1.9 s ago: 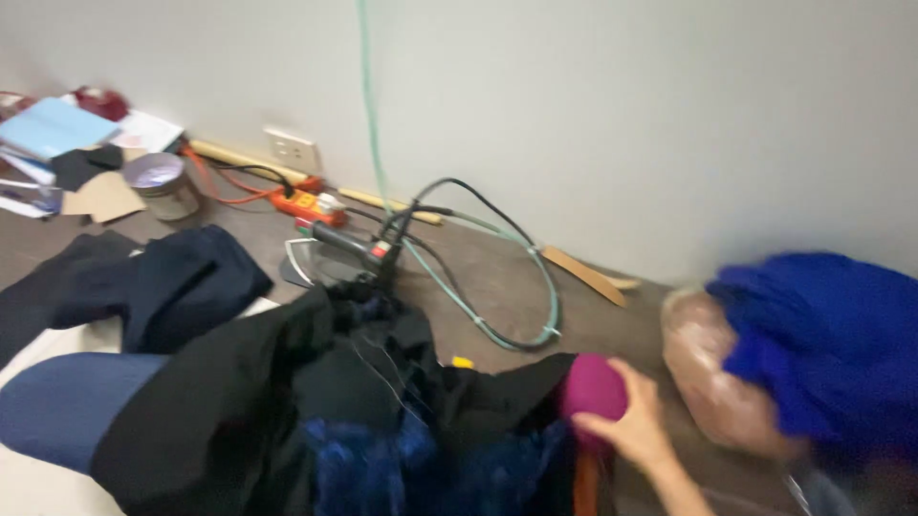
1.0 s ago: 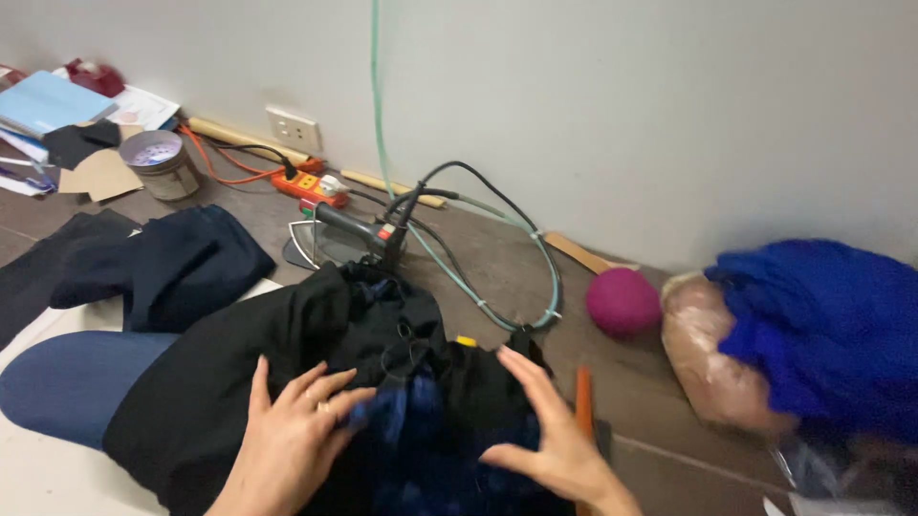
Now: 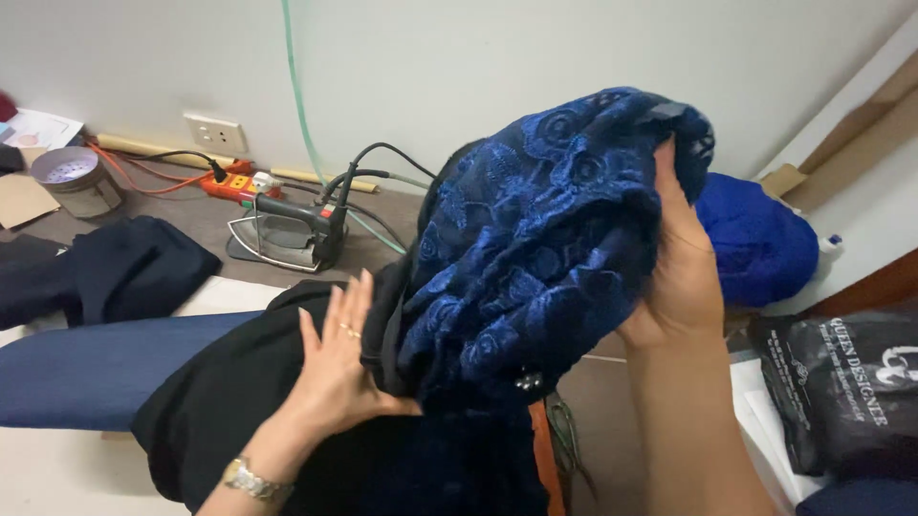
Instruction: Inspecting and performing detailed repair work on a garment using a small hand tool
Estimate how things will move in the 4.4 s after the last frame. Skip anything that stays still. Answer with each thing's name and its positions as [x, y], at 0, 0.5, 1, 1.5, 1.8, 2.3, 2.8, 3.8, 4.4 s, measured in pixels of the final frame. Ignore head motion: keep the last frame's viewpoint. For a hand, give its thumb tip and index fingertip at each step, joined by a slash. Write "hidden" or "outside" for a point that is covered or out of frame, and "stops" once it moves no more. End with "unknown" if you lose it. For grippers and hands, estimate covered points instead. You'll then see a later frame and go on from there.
blue lace dress with black lining: [430, 337] [249, 344] outside outside outside [12, 344] [99, 371] [119, 380] [59, 376]
left hand: [416, 419]/[377, 285] [262, 332]/[264, 290] [107, 442]/[116, 366] outside outside outside outside/[19, 303] outside [28, 427]/[4, 397]
right hand: [660, 142]/[594, 123] [502, 290]/[492, 270] [355, 444]/[351, 411] [130, 485]/[184, 408] [91, 315]/[85, 286] [218, 255]/[199, 220] [285, 373]/[308, 341] [370, 380]/[372, 368] [256, 385]/[253, 359]

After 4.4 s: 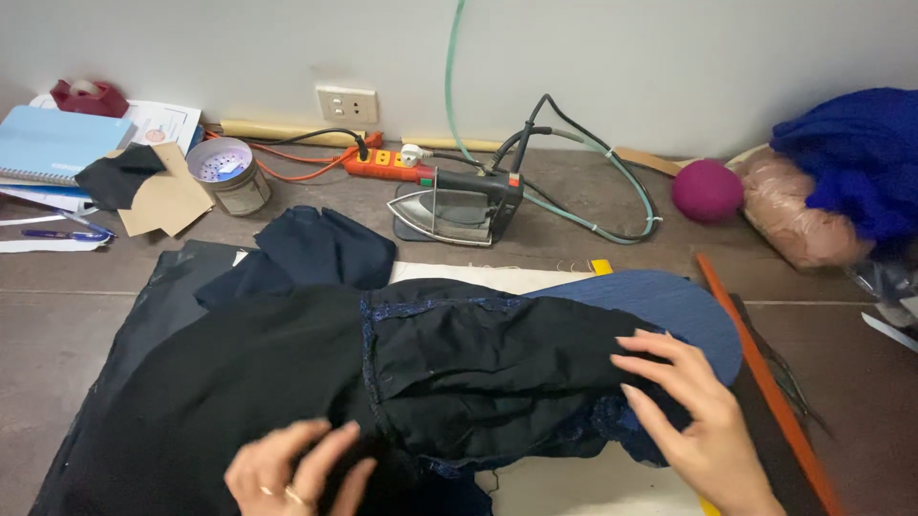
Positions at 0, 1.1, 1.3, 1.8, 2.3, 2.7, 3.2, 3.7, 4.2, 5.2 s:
blue lace dress with black lining: [380, 394] [372, 418] [374, 415] [369, 417] [392, 366] [391, 397] [378, 404] [375, 399] [374, 358] [373, 382]
left hand: [367, 449]/[349, 424] [323, 495]/[314, 504] [319, 497]/[318, 499] [307, 381]/[296, 338] [131, 347]/[118, 334] [251, 409]/[253, 394] [237, 415]/[213, 382] [182, 454]/[222, 404] [101, 331]/[125, 290] [310, 426]/[300, 380]
right hand: [631, 387]/[617, 359] [644, 452]/[622, 414] [633, 465]/[620, 413] [610, 393]/[636, 408] [790, 310]/[830, 285] [619, 353]/[616, 327] [554, 471]/[570, 439] [662, 435]/[652, 403] [710, 235]/[707, 230] [627, 394]/[624, 397]

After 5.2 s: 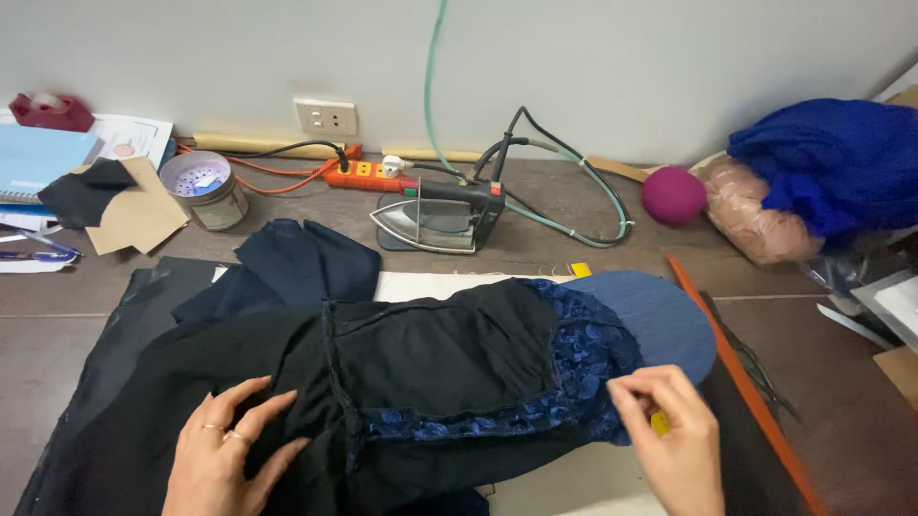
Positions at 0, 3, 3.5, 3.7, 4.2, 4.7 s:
blue lace dress with black lining: [366, 394] [364, 420] stops
right hand: [616, 390]/[612, 393] [575, 500]/[600, 501] outside outside [626, 461]/[619, 458] [629, 450]/[632, 455]

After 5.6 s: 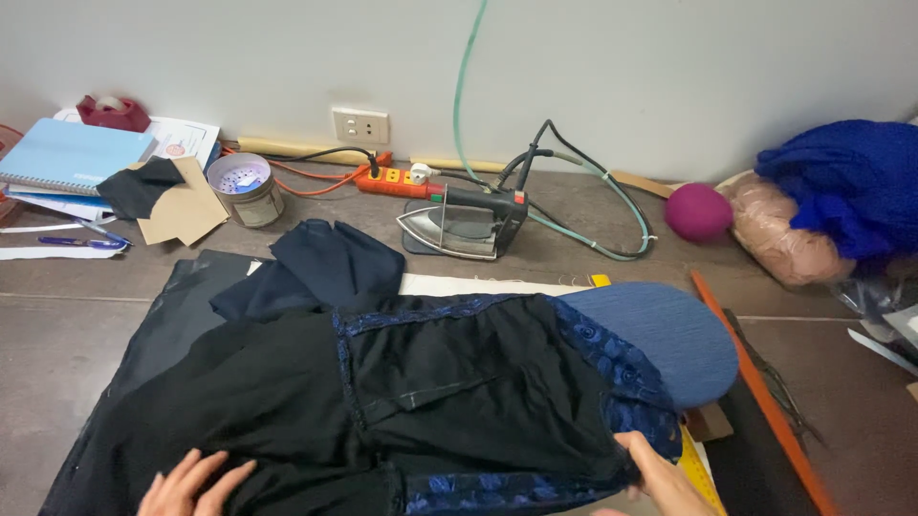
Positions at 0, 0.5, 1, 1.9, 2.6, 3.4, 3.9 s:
blue lace dress with black lining: [380, 409] [384, 387] [391, 375] [441, 382] [426, 387] [405, 415] [399, 421]
left hand: [227, 490]/[252, 459] [56, 447]/[75, 437] [50, 254]/[35, 218] [286, 379]/[297, 345] [281, 402]/[277, 397] [295, 451]/[293, 415] [275, 472]/[291, 415]
right hand: [599, 506]/[605, 451] [725, 354]/[726, 334] [862, 176]/[883, 176] [689, 354]/[687, 363] [706, 331]/[711, 326] [661, 327]/[660, 333] [660, 327]/[661, 337]

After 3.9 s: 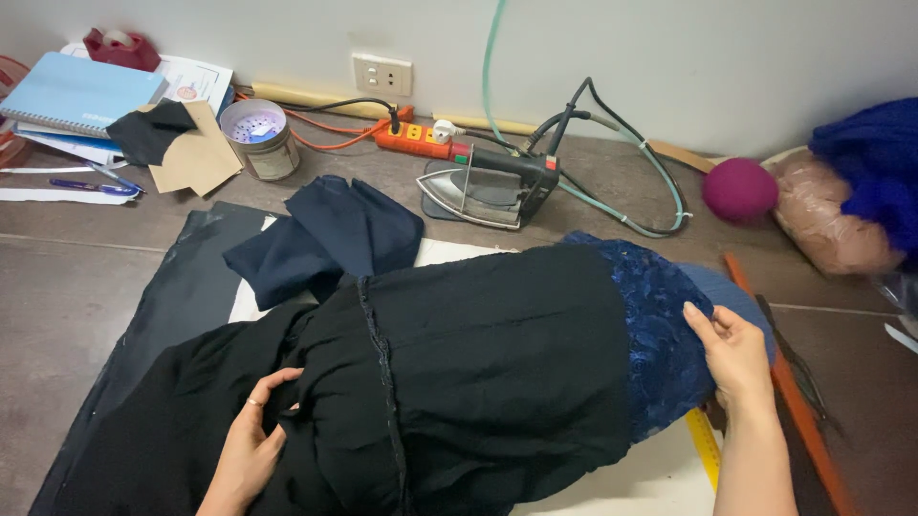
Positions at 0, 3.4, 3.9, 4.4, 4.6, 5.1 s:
blue lace dress with black lining: [409, 387] [412, 377] [416, 375] [417, 352] [423, 357] [406, 373]
right hand: [687, 309]/[687, 320] [704, 312]/[697, 336] [706, 314]/[702, 342] [706, 318]/[719, 340] [706, 326]/[694, 318] [684, 347]/[676, 380]

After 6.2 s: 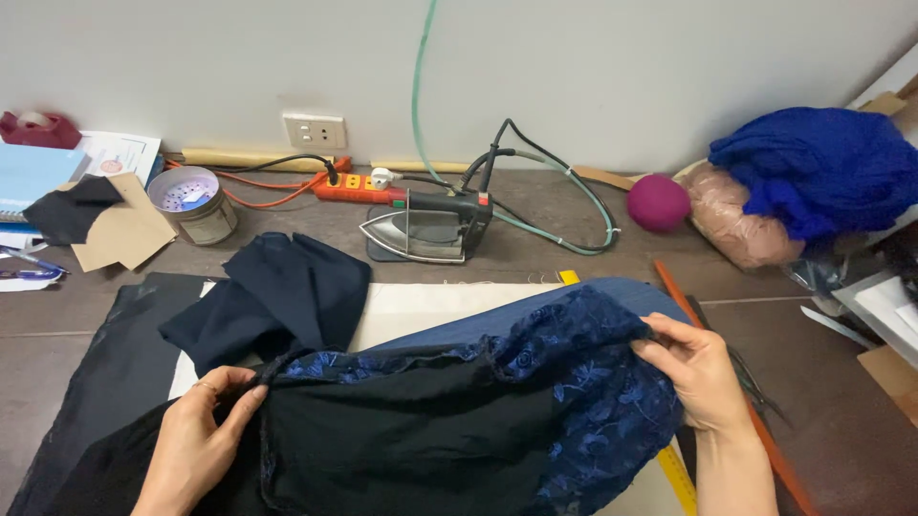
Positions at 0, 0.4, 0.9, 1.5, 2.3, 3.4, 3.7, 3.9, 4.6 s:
blue lace dress with black lining: [387, 427] [386, 428] [363, 426] [338, 444] [344, 446] stops
left hand: [260, 393]/[258, 385] [265, 389]/[263, 386] [282, 378]/[277, 364] [233, 418]/[232, 424] [294, 469]/[285, 460] unknown
right hand: [633, 348]/[631, 324] [644, 339]/[645, 310] [596, 307]/[592, 289] [464, 423]/[453, 403] [467, 416]/[456, 409] [474, 408]/[460, 410] stops

